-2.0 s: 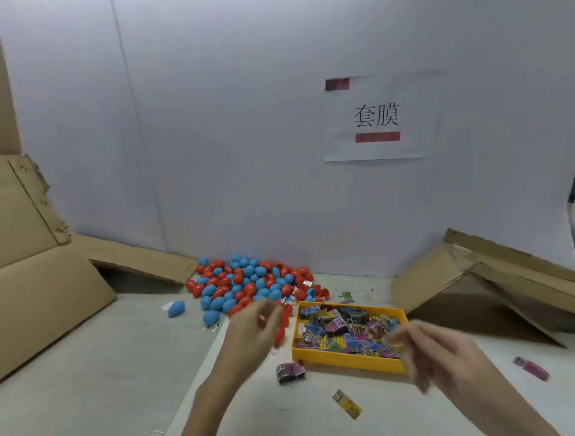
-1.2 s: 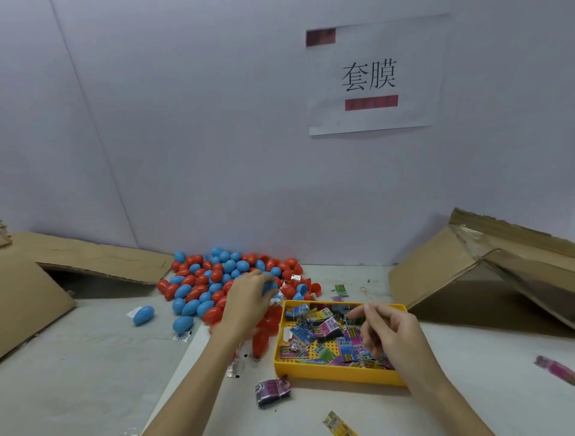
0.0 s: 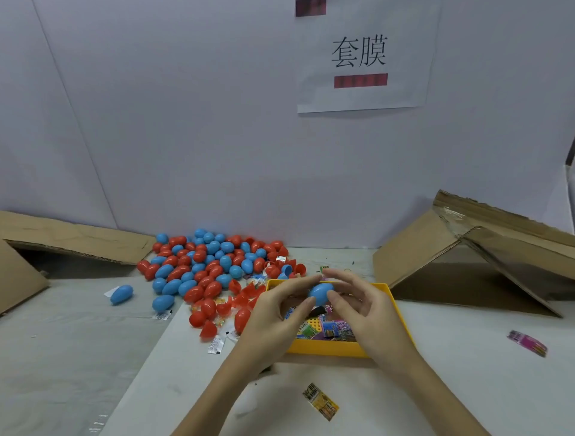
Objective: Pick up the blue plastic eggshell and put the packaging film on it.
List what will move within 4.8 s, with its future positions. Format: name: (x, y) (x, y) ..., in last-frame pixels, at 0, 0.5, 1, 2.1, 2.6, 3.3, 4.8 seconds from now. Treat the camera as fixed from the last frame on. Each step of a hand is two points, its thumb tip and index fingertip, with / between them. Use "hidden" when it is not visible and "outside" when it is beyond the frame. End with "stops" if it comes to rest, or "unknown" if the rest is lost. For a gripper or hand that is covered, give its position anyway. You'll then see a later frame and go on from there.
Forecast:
blue plastic eggshell: (322, 294) (322, 297) (319, 299) (302, 308) (299, 301) (311, 297) (314, 295)
blue packaging film: hidden hidden hidden hidden (334, 307) (332, 300) (321, 292)
left hand: (313, 298)/(319, 272) (319, 296)/(324, 275) (321, 301)/(323, 280) (308, 311)/(310, 286) (306, 306)/(310, 284) (312, 297)/(311, 282) (313, 301)/(312, 275)
right hand: (330, 293)/(325, 273) (331, 290)/(328, 301) (327, 296)/(324, 294) (323, 317)/(331, 307) (333, 305)/(334, 297) (333, 294)/(332, 292) (324, 295)/(325, 284)

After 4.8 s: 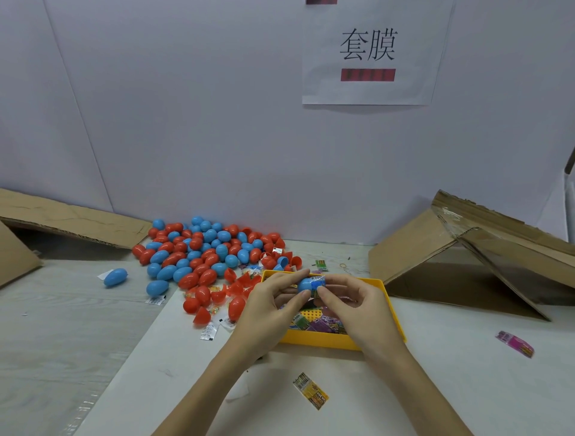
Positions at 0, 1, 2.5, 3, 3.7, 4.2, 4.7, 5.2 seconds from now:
blue plastic eggshell: (310, 287) (308, 284) (317, 289) (313, 285) (312, 285) (308, 286) (429, 195) hidden
blue packaging film: (317, 284) (316, 282) (318, 291) (314, 285) (317, 286) (309, 286) (430, 195) hidden
left hand: (308, 292)/(309, 267) (309, 287)/(304, 266) (307, 285)/(318, 268) (303, 280)/(310, 269) (312, 287)/(314, 260) (297, 279)/(305, 262) (293, 279)/(300, 276) (293, 298)/(290, 283)
right hand: (320, 287)/(321, 276) (319, 287)/(319, 272) (320, 281)/(307, 279) (322, 281)/(314, 280) (325, 283)/(316, 277) (319, 283)/(309, 284) (421, 209)/(400, 200) (346, 267)/(325, 271)

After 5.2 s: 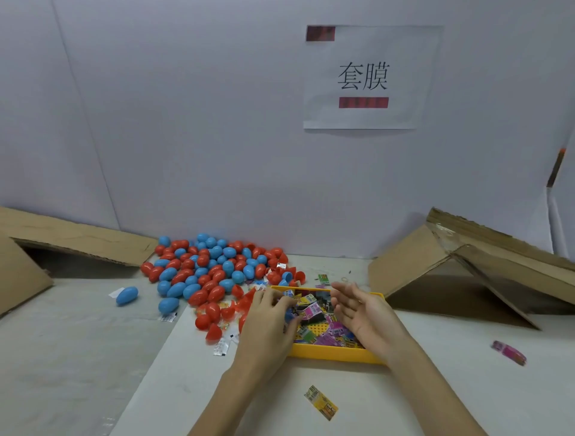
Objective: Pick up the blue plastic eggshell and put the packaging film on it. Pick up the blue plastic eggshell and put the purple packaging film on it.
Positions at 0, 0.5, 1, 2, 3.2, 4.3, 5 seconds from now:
blue plastic eggshell: (238, 277) (268, 283) (307, 291) (320, 300) (309, 298) (310, 301) (316, 302)
left hand: (301, 313)/(297, 299) (249, 275)/(247, 261) (314, 292)/(310, 277) (325, 304)/(323, 283) (313, 301)/(308, 285) (314, 303)/(311, 288) (317, 304)/(315, 288)
right hand: (349, 283)/(330, 287) (351, 285)/(332, 289) (339, 290)/(333, 280) (329, 291)/(327, 289) (349, 301)/(343, 301) (348, 303)/(342, 301) (337, 294)/(336, 295)

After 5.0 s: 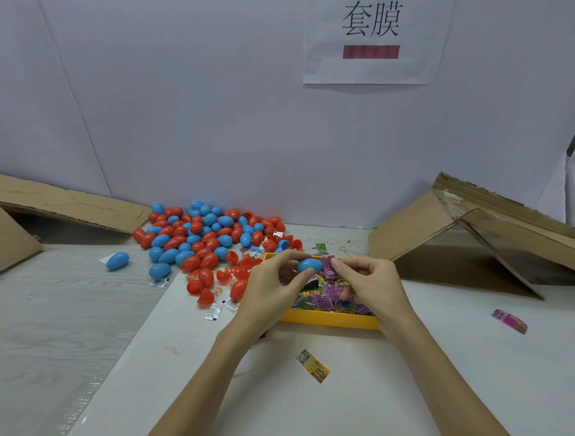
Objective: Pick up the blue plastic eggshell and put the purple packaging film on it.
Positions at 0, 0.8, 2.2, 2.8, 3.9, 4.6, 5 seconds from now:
blue plastic eggshell: (310, 266) (309, 267) (309, 263) (308, 262) (313, 255) (314, 257) (314, 268)
purple packaging film: (330, 267) (329, 268) (318, 258) (318, 257) (323, 259) (316, 263) (315, 262)
left hand: (311, 269)/(310, 253) (311, 268)/(310, 252) (309, 263)/(309, 243) (310, 265)/(308, 240) (314, 266)/(308, 229) (304, 257)/(312, 239) (304, 257)/(315, 246)
right hand: (333, 259)/(332, 260) (333, 261)/(329, 265) (322, 262)/(322, 253) (321, 262)/(319, 251) (324, 254)/(317, 249) (315, 254)/(305, 259) (317, 254)/(302, 258)

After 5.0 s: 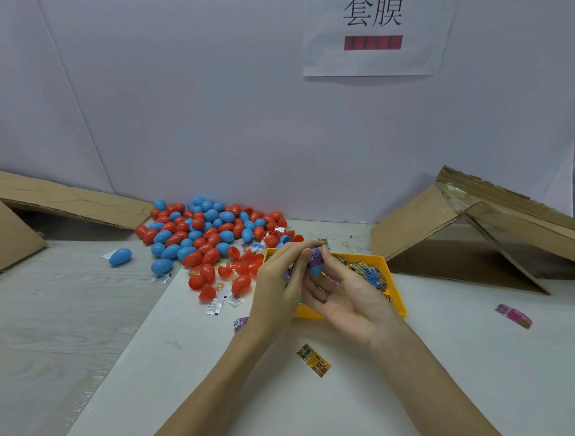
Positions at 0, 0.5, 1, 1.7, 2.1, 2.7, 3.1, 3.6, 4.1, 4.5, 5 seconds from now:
blue plastic eggshell: (314, 263) (316, 254) (313, 252) (318, 251) (313, 253) (315, 253) (371, 211) hidden hidden hidden hidden
purple packaging film: (315, 257) (315, 251) (315, 251) (315, 251) (319, 251) (317, 253) (373, 215) hidden hidden hidden hidden
blue plastic eggshell: (247, 235) (247, 235) (247, 235) (247, 235) (247, 235) (247, 235) (247, 235) (247, 235) (269, 244) (290, 253) (319, 265)
left hand: (305, 252)/(316, 241) (306, 250)/(310, 236) (312, 255)/(313, 235) (316, 261)/(315, 237) (315, 264)/(313, 237) (312, 258)/(310, 235) (296, 253)/(298, 241) (282, 267)/(270, 251) (253, 232)/(258, 221) (261, 236)/(259, 226) (316, 270)/(320, 245)
right hand: (318, 249)/(303, 253) (312, 259)/(317, 243) (323, 253)/(321, 241) (324, 253)/(322, 245) (327, 248)/(321, 244) (325, 248)/(315, 249) (378, 216)/(366, 211) (360, 247)/(345, 245) (361, 247)/(346, 246) (358, 247)/(343, 248) (327, 260)/(319, 246)

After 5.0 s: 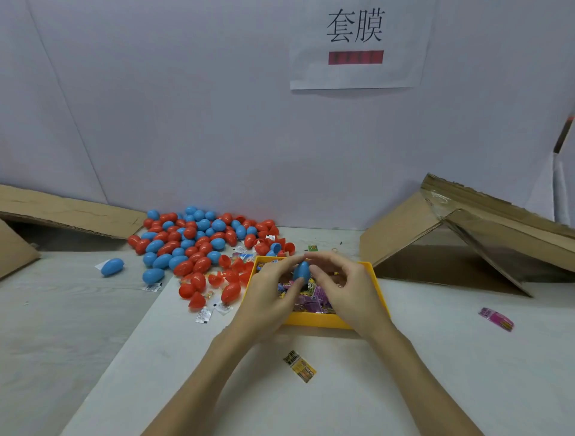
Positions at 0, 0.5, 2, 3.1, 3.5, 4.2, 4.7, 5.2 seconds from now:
blue plastic eggshell: (303, 272) (304, 269) (291, 262) (288, 269) (282, 273) (284, 273) stops
purple packaging film: hidden hidden (312, 296) (317, 272) (305, 275) (306, 275) (308, 278) (314, 279)
left hand: (303, 277)/(306, 252) (303, 278)/(304, 256) (294, 262)/(297, 252) (305, 272)/(306, 263) (299, 267)/(300, 266) (303, 267)/(304, 265) (302, 273)/(307, 265) (303, 272)/(311, 263)
right hand: (313, 267)/(306, 253) (314, 260)/(314, 257) (313, 298)/(314, 289) (317, 275)/(311, 263) (321, 263)/(311, 256) (310, 271)/(304, 272) (309, 285)/(302, 274) (316, 272)/(308, 271)

